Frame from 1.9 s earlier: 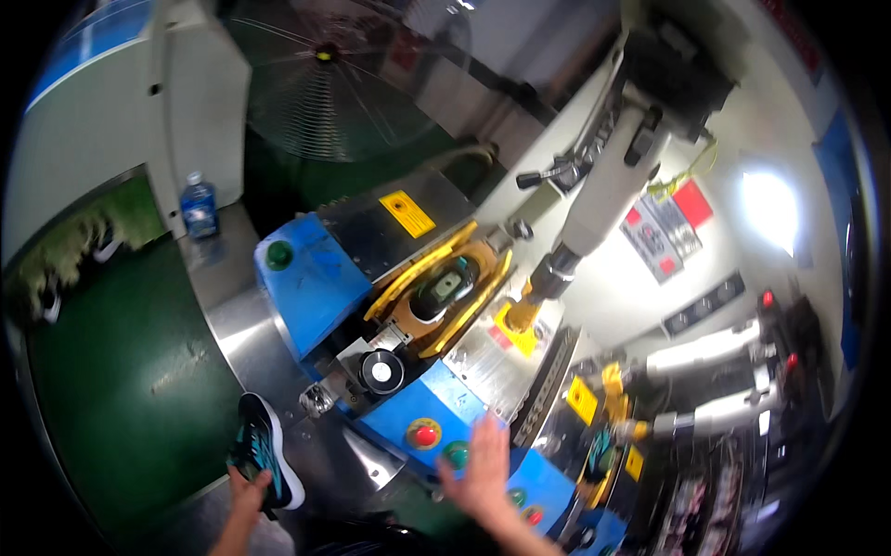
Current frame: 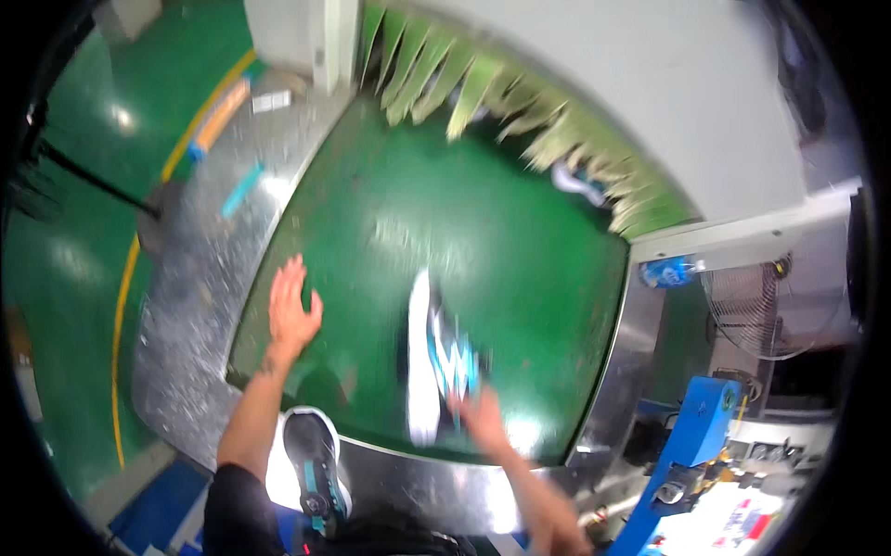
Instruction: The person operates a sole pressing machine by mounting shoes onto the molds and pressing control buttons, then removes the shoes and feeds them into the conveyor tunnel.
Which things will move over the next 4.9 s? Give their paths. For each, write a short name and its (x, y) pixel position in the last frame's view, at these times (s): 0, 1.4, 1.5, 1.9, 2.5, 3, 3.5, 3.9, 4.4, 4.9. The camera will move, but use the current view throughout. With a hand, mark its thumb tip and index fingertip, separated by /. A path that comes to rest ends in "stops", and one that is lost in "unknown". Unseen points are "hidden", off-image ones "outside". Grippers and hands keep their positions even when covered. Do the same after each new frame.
black and teal sneaker: (315, 470) (315, 470) (315, 470) (315, 470) (315, 470) (315, 470) (315, 470) (264, 510) (350, 498) hidden
black and teal sneaker: (440, 359) outside outside outside outside outside hidden hidden hidden hidden
black and teal sneaker: hidden outside outside outside outside (466, 552) outside outside outside hidden
left hand: (312, 295)/(302, 267) outside outside unknown
right hand: (447, 396)/(453, 380) outside outside outside outside outside outside outside outside unknown

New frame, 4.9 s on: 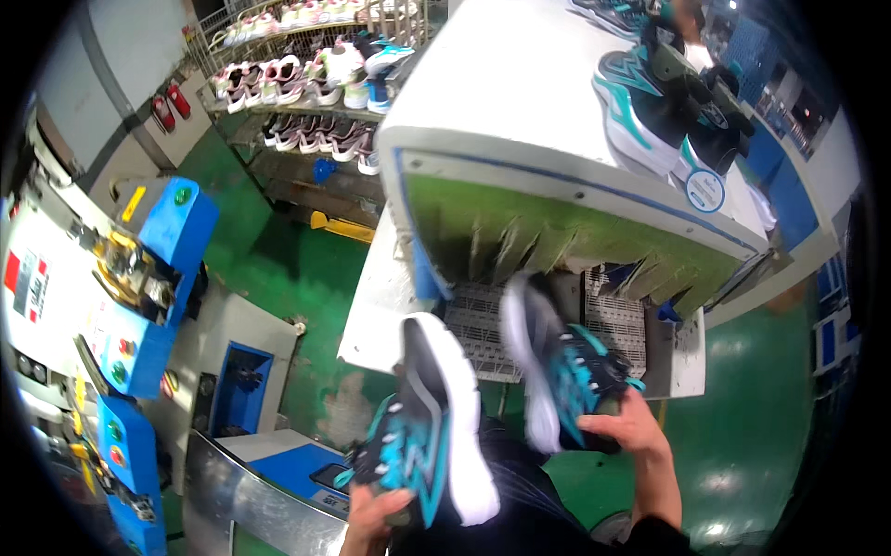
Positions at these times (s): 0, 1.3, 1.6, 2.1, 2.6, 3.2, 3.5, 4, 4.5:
black and teal sneaker: (148, 476) (148, 476) (148, 476) (148, 476) (148, 476) (170, 483) (154, 484) outside outside
black and teal sneaker: outside outside outside outside hidden outside (166, 528) (139, 491) hidden
left hand: (404, 494)/(386, 441) outside outside outside outside (140, 502)/(135, 506) (134, 544)/(132, 536) outside outside
right hand: (574, 427)/(582, 384) outside unknown

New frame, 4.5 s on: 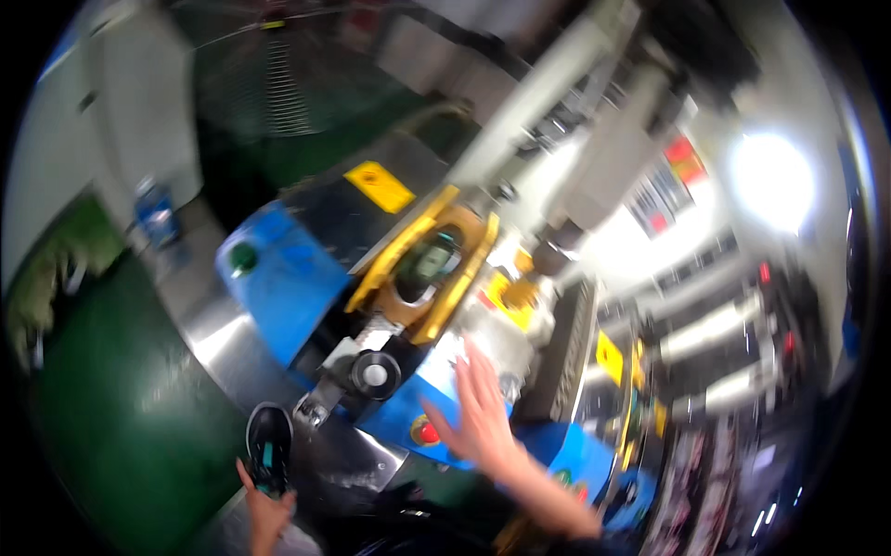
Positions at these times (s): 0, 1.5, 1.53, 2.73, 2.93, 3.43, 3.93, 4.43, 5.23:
black and teal sneaker: (269, 449) outside stops
black and teal sneaker: hidden hidden hidden (674, 419) (674, 419) (676, 420) (594, 551) outside outside
black and teal sneaker: hidden (74, 358) (75, 346) outside (667, 528) (669, 538) (688, 436) (677, 418) (710, 428)
left hand: (305, 502)/(255, 474) (171, 531)/(152, 524) (171, 527)/(152, 518) outside (668, 534)/(663, 500) (687, 416)/(683, 398) outside outside outside
right hand: (414, 369)/(440, 319) (67, 360)/(66, 339) (62, 360)/(65, 340) outside outside/(679, 544) outside/(678, 554) (708, 423)/(699, 425) (686, 418)/(696, 411) (573, 543)/(587, 517)

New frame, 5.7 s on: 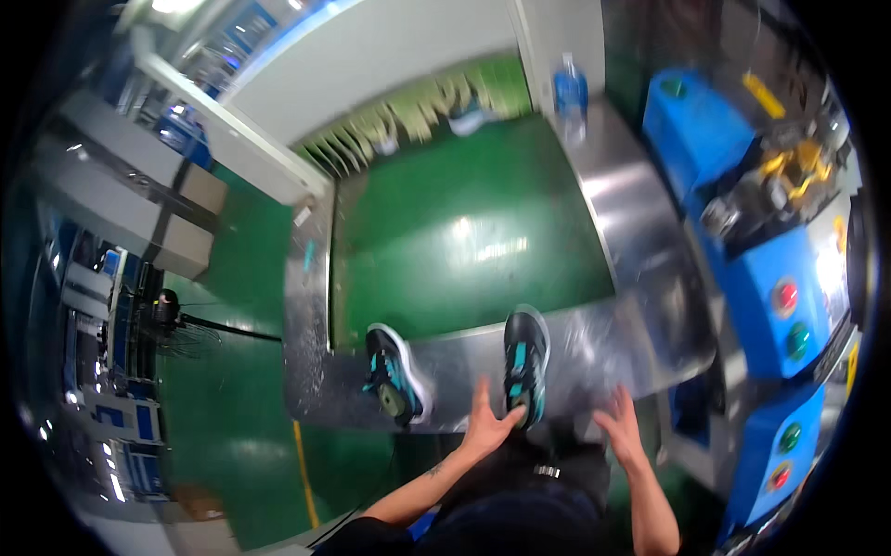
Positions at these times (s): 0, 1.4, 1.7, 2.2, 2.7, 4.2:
black and teal sneaker: (397, 375) outside outside outside stops
black and teal sneaker: (525, 366) outside outside outside stops
left hand: (514, 409)/(473, 379) outside outside outside outside (397, 550)/(402, 555)
right hand: (588, 417)/(613, 384) outside outside outside (390, 494)/(397, 483) (391, 426)/(395, 430)

